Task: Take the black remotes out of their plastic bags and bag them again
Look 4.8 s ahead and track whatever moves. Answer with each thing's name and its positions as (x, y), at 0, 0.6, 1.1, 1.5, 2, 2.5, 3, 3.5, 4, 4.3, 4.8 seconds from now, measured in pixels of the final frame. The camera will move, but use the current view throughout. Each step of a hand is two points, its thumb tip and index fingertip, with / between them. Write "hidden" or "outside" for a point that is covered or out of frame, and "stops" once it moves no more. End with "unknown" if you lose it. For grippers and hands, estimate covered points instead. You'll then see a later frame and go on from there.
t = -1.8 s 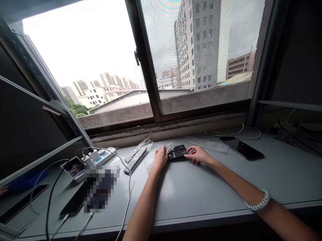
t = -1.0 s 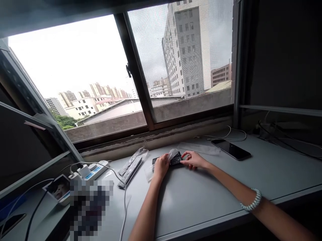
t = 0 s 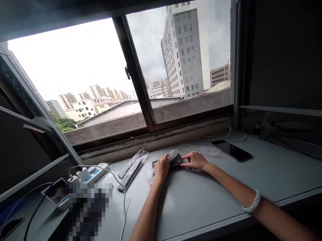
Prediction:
clear plastic bag: (160, 164) (170, 162) (181, 155) (177, 158) (177, 153) (198, 148) (199, 149) (200, 149) (197, 150) stops
left hand: (167, 160)/(170, 155) (176, 162)/(176, 153) (170, 163)/(169, 158) (169, 162)/(171, 160) (161, 156)/(161, 156) (160, 157)/(159, 155) (161, 158)/(161, 155) stops
right hand: (181, 165)/(181, 161) (184, 152)/(184, 146) unknown

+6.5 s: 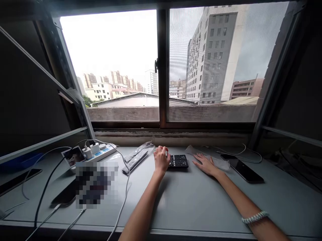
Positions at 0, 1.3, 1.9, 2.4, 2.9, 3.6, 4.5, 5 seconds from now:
right hand: (193, 161)/(193, 155) (189, 163)/(190, 155) (190, 160)/(192, 152) (190, 161)/(192, 152) (197, 161)/(202, 155) (213, 156)/(213, 153) (228, 155)/(229, 153) (227, 158)/(230, 153)

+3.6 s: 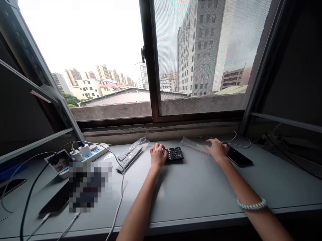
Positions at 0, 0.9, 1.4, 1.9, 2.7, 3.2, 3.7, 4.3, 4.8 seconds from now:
black remote control: (130, 159) (130, 159) (130, 159) (130, 159) (130, 159) (130, 159) (130, 159) (138, 156) (163, 155)
clear plastic bag: (133, 156) (133, 156) (133, 156) (133, 156) (133, 156) (133, 156) (133, 156) (142, 152) (172, 151)
left hand: (164, 150)/(165, 150) (164, 150)/(166, 150) (165, 150)/(166, 150) (165, 150)/(166, 150) (164, 151)/(165, 150) (164, 151)/(165, 151) (146, 154)/(142, 148) (144, 154)/(144, 144) (174, 155)/(174, 145)
right hand: (206, 146)/(206, 143) (220, 143)/(221, 141) (219, 147)/(222, 142) (219, 151)/(221, 145) (198, 151)/(194, 149) (199, 150)/(196, 150) (200, 152)/(197, 151) (197, 148)/(195, 146) (192, 142)/(190, 144)

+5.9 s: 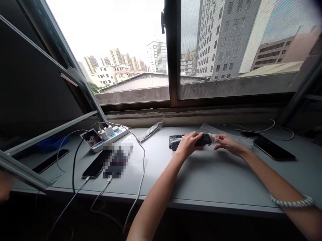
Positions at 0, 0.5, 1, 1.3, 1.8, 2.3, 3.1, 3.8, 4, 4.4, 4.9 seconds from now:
black remote control: (191, 143) (190, 142) (188, 139) (188, 137) (201, 132) (223, 136) (191, 150) (187, 149) (187, 150) (189, 149) (190, 148)
clear plastic bag: (196, 141) (196, 140) (195, 138) (195, 137) (187, 136) (183, 130) (176, 129) (166, 126) (165, 126) (168, 133) (170, 135)
left hand: (204, 146)/(204, 134) (201, 145)/(204, 134) (199, 143)/(204, 131) (196, 142)/(200, 131) (191, 139)/(194, 129) (181, 132)/(181, 124) (176, 130)/(174, 129) (167, 129)/(164, 126) (166, 128)/(162, 125) (168, 136)/(164, 133) (168, 138)/(167, 136)
right hand: (211, 138)/(206, 140) (211, 139)/(206, 142) (210, 138)/(205, 140) (211, 137)/(205, 137) (217, 128)/(214, 128) (242, 122)/(230, 123) (206, 143)/(200, 137) (202, 154)/(201, 147) (203, 153)/(202, 146) (203, 153)/(201, 145) (202, 153)/(214, 150)

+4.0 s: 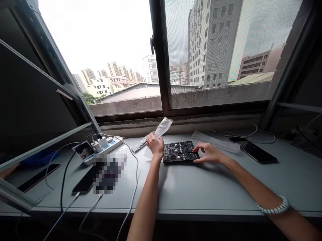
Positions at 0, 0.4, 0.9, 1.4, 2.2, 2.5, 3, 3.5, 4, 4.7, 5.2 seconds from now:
clear plastic bag: (158, 135) (162, 142) (164, 144) (164, 144) (184, 142) (187, 144) (191, 141) (214, 125) (209, 137) (212, 140) (213, 142)
left hand: (159, 137)/(156, 135) (162, 145)/(158, 142) (162, 148)/(161, 145) (161, 148)/(162, 144) (185, 148)/(181, 141) (195, 149)/(189, 147) (190, 145)/(188, 146) (164, 138)/(164, 136) (154, 142)/(153, 139) (150, 145)/(145, 140) (151, 146)/(149, 142)
right hand: (195, 161)/(194, 153) (195, 161)/(193, 153) (194, 160)/(206, 157) (195, 161)/(206, 158) (197, 142)/(200, 136) (196, 143)/(195, 138) (200, 139)/(200, 140) (229, 128)/(224, 129) (215, 136)/(213, 130) (207, 145)/(208, 141) (207, 139)/(205, 136)

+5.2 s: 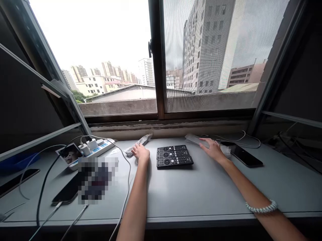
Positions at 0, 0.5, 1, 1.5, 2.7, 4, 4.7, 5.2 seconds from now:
black remote control: (137, 147) (138, 147) (145, 147) (169, 140) (172, 146) (180, 147) (176, 149) (174, 146)
clear plastic bag: (140, 144) (140, 144) (148, 144) (173, 138) (179, 144) (183, 147) (180, 149) (178, 146)
left hand: (144, 149)/(142, 146) (144, 150)/(134, 147) (147, 150)/(143, 142) (164, 147)/(164, 136) (168, 152)/(170, 144) (176, 151)/(173, 144) (172, 151)/(172, 144) (166, 148)/(172, 143)
right hand: (201, 144)/(199, 140) (201, 144)/(199, 141) (200, 146)/(197, 145) (199, 142)/(198, 136) (202, 143)/(199, 146) (197, 145)/(195, 147) (192, 152)/(191, 153) (190, 151)/(189, 151)

